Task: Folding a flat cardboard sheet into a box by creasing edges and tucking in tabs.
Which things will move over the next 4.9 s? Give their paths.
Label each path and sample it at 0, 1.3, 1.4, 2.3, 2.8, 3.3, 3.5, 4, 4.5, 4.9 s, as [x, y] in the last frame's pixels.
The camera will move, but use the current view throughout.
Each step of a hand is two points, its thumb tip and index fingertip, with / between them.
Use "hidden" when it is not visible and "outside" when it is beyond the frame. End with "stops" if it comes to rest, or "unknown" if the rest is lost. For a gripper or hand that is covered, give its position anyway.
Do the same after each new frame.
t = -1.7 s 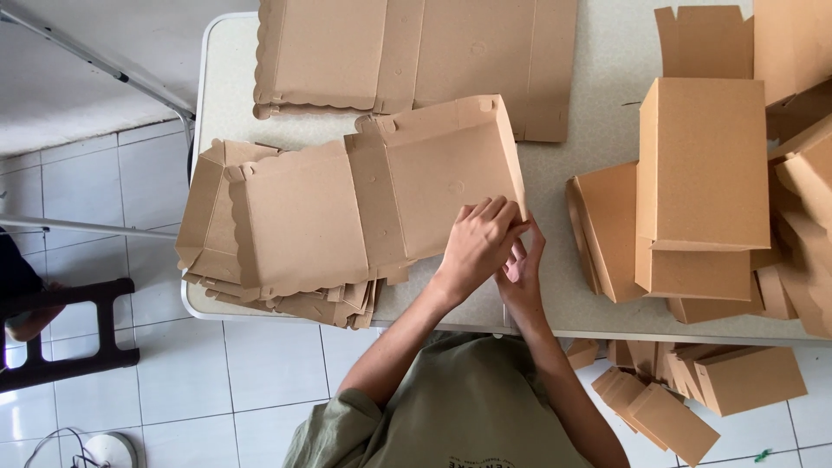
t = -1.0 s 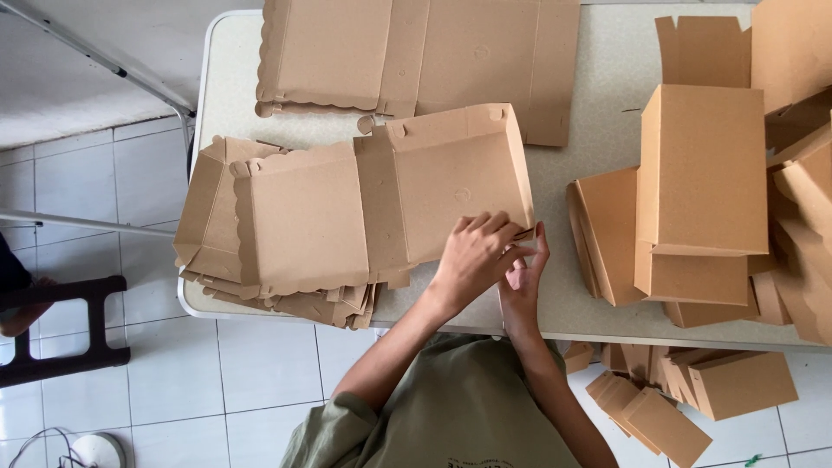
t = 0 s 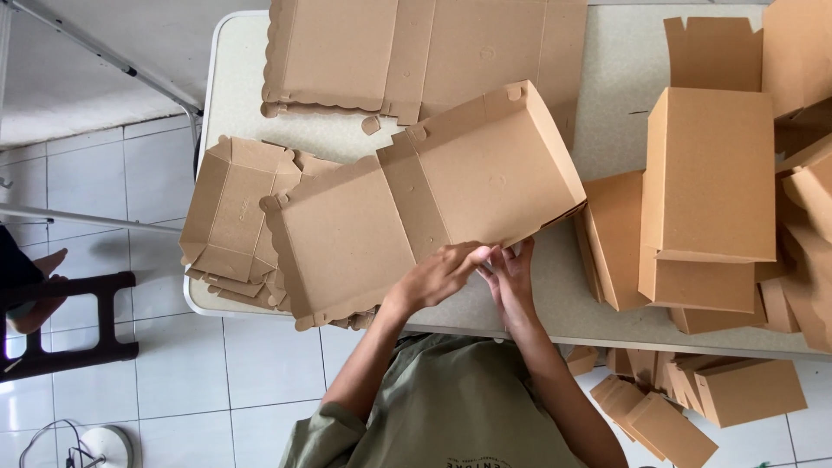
brown cardboard box with scalloped lid: [419, 204] [452, 190] [456, 196] [461, 199] [456, 196] [459, 194] [459, 197] [464, 199] [460, 194] [462, 188]
left hand: [490, 245]/[491, 270] [386, 224]/[369, 214] [402, 226]/[378, 211] [414, 216]/[399, 188] [399, 184]/[384, 177] [424, 187]/[423, 189] [428, 209]/[425, 191] [420, 218]/[399, 182] [388, 194]/[375, 168] [402, 226]/[373, 190]
right hand: [495, 249]/[519, 223] [509, 201]/[530, 176] [509, 204]/[535, 180] [483, 229]/[498, 195] [494, 223]/[502, 193] [495, 222]/[500, 196] [496, 222]/[501, 197] [515, 212]/[524, 192] [523, 198]/[537, 185] [537, 188]/[550, 181]

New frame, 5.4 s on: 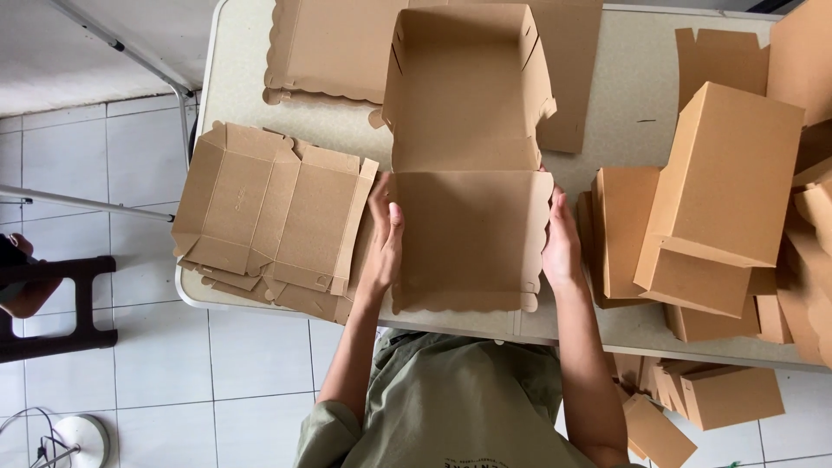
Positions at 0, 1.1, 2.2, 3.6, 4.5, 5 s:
brown cardboard box with scalloped lid: [465, 159] [492, 162] [476, 137] stops
left hand: [395, 203]/[384, 172] [431, 234]/[434, 227] [392, 233]/[418, 226] [424, 301]/[418, 261] [521, 281]/[520, 273] [519, 276]/[529, 271]
right hand: [559, 195]/[539, 167] [535, 211]/[527, 204] [541, 224]/[524, 209] [534, 296]/[529, 252] [526, 275]/[527, 248] [540, 268]/[552, 240]

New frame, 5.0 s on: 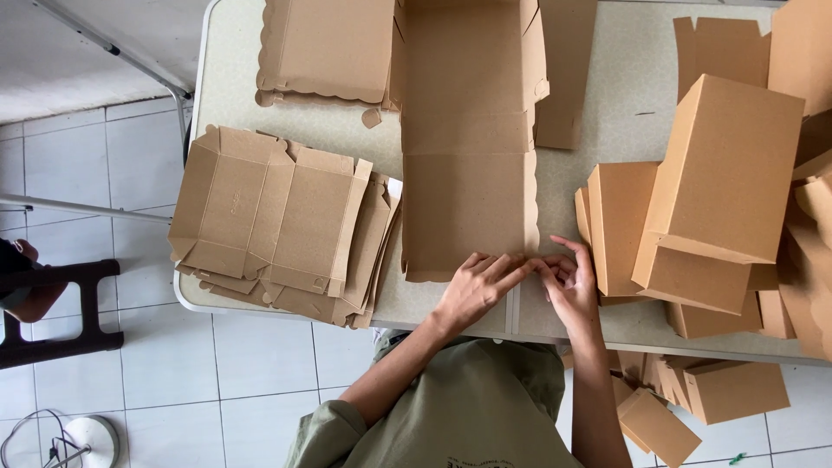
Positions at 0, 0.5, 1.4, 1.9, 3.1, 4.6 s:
brown cardboard box with scalloped lid: [468, 135] [469, 135] [465, 130] [465, 129] [467, 134] [455, 170]
left hand: [517, 274]/[527, 268] [518, 278]/[529, 276] [526, 268]/[527, 263] [522, 271]/[516, 269] [537, 257]/[535, 263] [386, 148]/[368, 131]
right hand: [539, 265]/[551, 236] [539, 263]/[552, 237] [532, 262]/[533, 256] [525, 263]/[525, 264] [534, 276]/[542, 261] [547, 289]/[551, 247]

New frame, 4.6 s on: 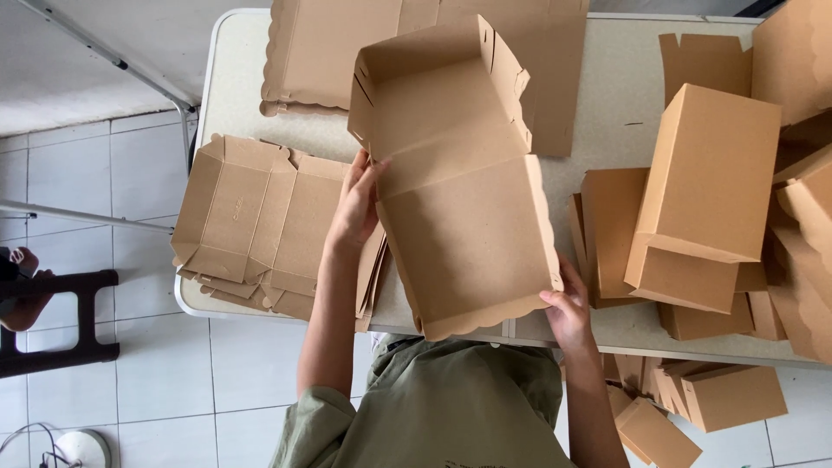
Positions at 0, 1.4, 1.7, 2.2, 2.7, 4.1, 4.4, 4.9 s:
brown cardboard box with scalloped lid: [452, 175] [398, 178] stops
left hand: [386, 154]/[369, 139] [536, 235]/[533, 228] [534, 229]/[535, 223] [526, 232]/[520, 230] [524, 229]/[519, 229] [527, 239]/[525, 233] [522, 255]/[528, 235] [522, 249]/[518, 238]
right hand: [544, 291]/[547, 251] [532, 238]/[537, 246] [531, 241]/[531, 244] [529, 241]/[527, 246] [526, 245]/[524, 243] [530, 243]/[528, 246] [532, 245]/[530, 248] [521, 264]/[540, 242]

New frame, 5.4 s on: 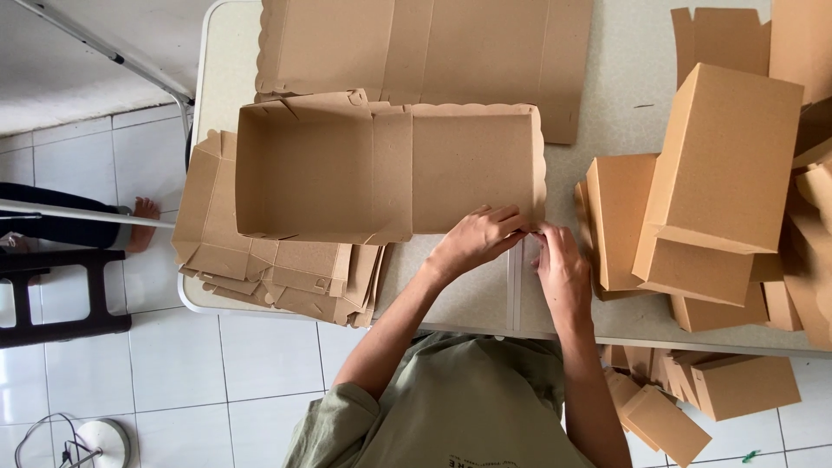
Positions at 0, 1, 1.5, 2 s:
brown cardboard box with scalloped lid: [393, 172] [394, 170] [408, 182] [426, 179]
left hand: [522, 236]/[519, 231] [526, 230]/[521, 231] [551, 255]/[546, 249] [578, 259]/[560, 256]
right hand: [536, 239]/[532, 229] [548, 240]/[558, 216] unknown

